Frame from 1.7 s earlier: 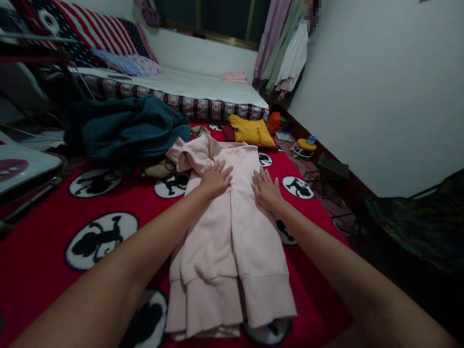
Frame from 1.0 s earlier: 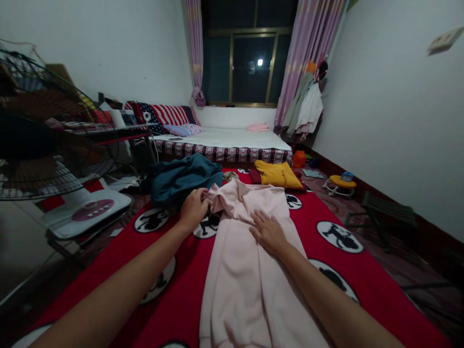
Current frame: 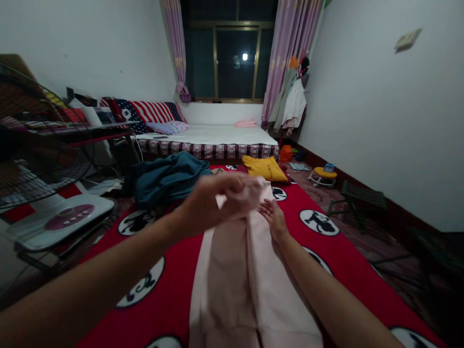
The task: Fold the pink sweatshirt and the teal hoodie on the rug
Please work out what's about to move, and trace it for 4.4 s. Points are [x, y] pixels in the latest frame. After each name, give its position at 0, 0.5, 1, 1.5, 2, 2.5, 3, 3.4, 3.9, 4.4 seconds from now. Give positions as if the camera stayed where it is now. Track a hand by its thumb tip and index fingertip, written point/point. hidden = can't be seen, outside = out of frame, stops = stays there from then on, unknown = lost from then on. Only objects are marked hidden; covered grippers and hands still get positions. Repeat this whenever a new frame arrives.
pink sweatshirt: [243, 256] [246, 248] [246, 249] [246, 222] [243, 224] [243, 225] [249, 233] [250, 237] [244, 235] [241, 233]
left hand: [235, 201]/[232, 197] [243, 319]/[262, 317] [272, 237]/[270, 233] [270, 235]/[268, 232] [268, 233]/[269, 233] [259, 220]/[260, 213] [254, 218]/[241, 205] [235, 210]/[228, 202] [224, 207]/[228, 203] [223, 208]/[228, 207]
right hand: [273, 199]/[263, 199] [260, 234]/[263, 215] [269, 212]/[272, 217] [264, 186]/[264, 182] [255, 185]/[255, 181] [251, 184]/[253, 186] [244, 196]/[243, 188] [242, 197]/[241, 196] [230, 190]/[226, 190] unknown

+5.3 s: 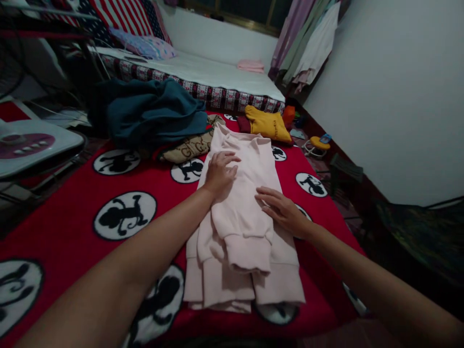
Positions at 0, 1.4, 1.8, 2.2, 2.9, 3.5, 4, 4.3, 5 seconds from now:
pink sweatshirt: [243, 217] [245, 206] [252, 155] [245, 166] [244, 176] [241, 172] stops
left hand: [233, 166]/[239, 163] [213, 221]/[223, 227] [222, 153]/[220, 158] [218, 168]/[213, 166] [251, 176]/[254, 161] [240, 157]/[235, 144] [230, 164]/[225, 153] [225, 163]/[222, 154] [222, 134]/[217, 137]
right hand: [265, 207]/[254, 197] [282, 233]/[267, 225] unknown

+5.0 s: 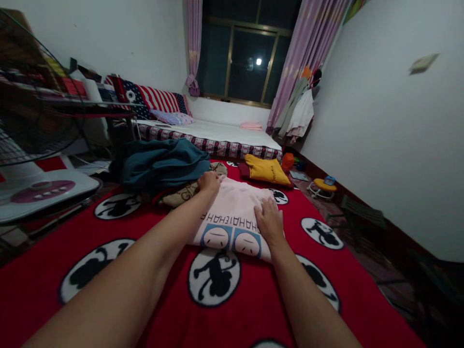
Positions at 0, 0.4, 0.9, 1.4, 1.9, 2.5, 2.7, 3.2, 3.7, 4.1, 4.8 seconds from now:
pink sweatshirt: [238, 217] [237, 217] [236, 220] [240, 221] [241, 219] [237, 218] [237, 218] [236, 218] [236, 216] [246, 219] [253, 175]
left hand: [222, 178]/[217, 181] [221, 177]/[222, 178] [249, 203]/[246, 190] [248, 205]/[245, 194] [240, 215]/[238, 201] [233, 229]/[231, 213] [231, 227]/[227, 211] [213, 218]/[212, 208] [210, 219]/[203, 222] [228, 237]/[235, 218] [230, 240]/[223, 207]
right hand: [257, 207]/[261, 200] [254, 207]/[261, 199] [255, 201]/[261, 191] [253, 200]/[261, 193] [249, 218]/[250, 204] unknown

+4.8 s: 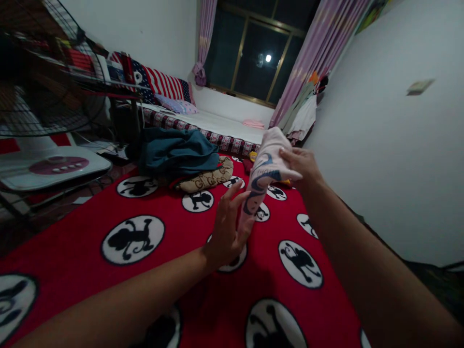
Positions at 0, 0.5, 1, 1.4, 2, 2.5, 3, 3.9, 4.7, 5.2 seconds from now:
pink sweatshirt: [267, 172] [259, 225] [256, 222] [256, 218] [256, 218] [250, 221] [255, 219] [254, 223] [254, 207] [272, 211]
left hand: [252, 220]/[251, 194] [236, 180]/[234, 150] [226, 201]/[221, 193] [227, 209]/[226, 194] [264, 204]/[268, 192] [239, 195]/[232, 183] [223, 222]/[222, 218] [219, 222]/[216, 214] [256, 245]/[263, 245] [270, 246]/[278, 242]
right hand: [269, 157]/[271, 163] [296, 228]/[299, 231] unknown

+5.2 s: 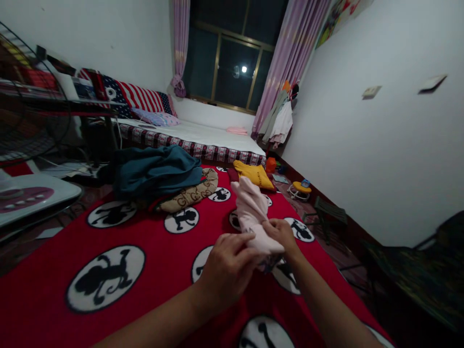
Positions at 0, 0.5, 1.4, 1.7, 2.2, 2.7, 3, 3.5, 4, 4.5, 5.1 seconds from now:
pink sweatshirt: [255, 222] [275, 230] [234, 219] [231, 222] [270, 210] [252, 167] [249, 170] [247, 171] [253, 174] stops
left hand: [254, 261]/[261, 255] [246, 226]/[246, 218] [227, 224]/[227, 211] [213, 209]/[216, 200] [207, 218]/[212, 211] [209, 223]/[213, 215] [211, 224]/[216, 217] [212, 227]/[219, 229] stops
right hand: [264, 222]/[265, 234] [276, 228]/[277, 241] [235, 220]/[236, 214] [226, 227]/[232, 219] [275, 204]/[283, 212] [257, 165]/[261, 165] [264, 171]/[268, 171] [243, 171]/[246, 169] [243, 188]/[254, 180] [237, 213]/[244, 205] [236, 215]/[238, 209]

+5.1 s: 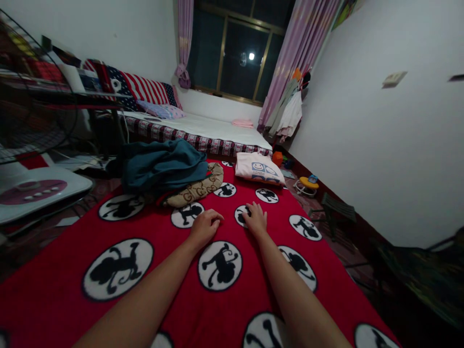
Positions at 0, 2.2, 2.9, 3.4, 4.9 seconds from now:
teal hoodie: [164, 166] [215, 244] [218, 245] [192, 241] [275, 257]
left hand: [218, 221]/[225, 222] [185, 170]/[182, 167] [211, 224]/[211, 210] [175, 198]/[171, 191] outside/[239, 275]
right hand: [243, 211]/[244, 205] [292, 227]/[283, 225] [247, 234]/[258, 215] [205, 313]/[197, 285] unknown

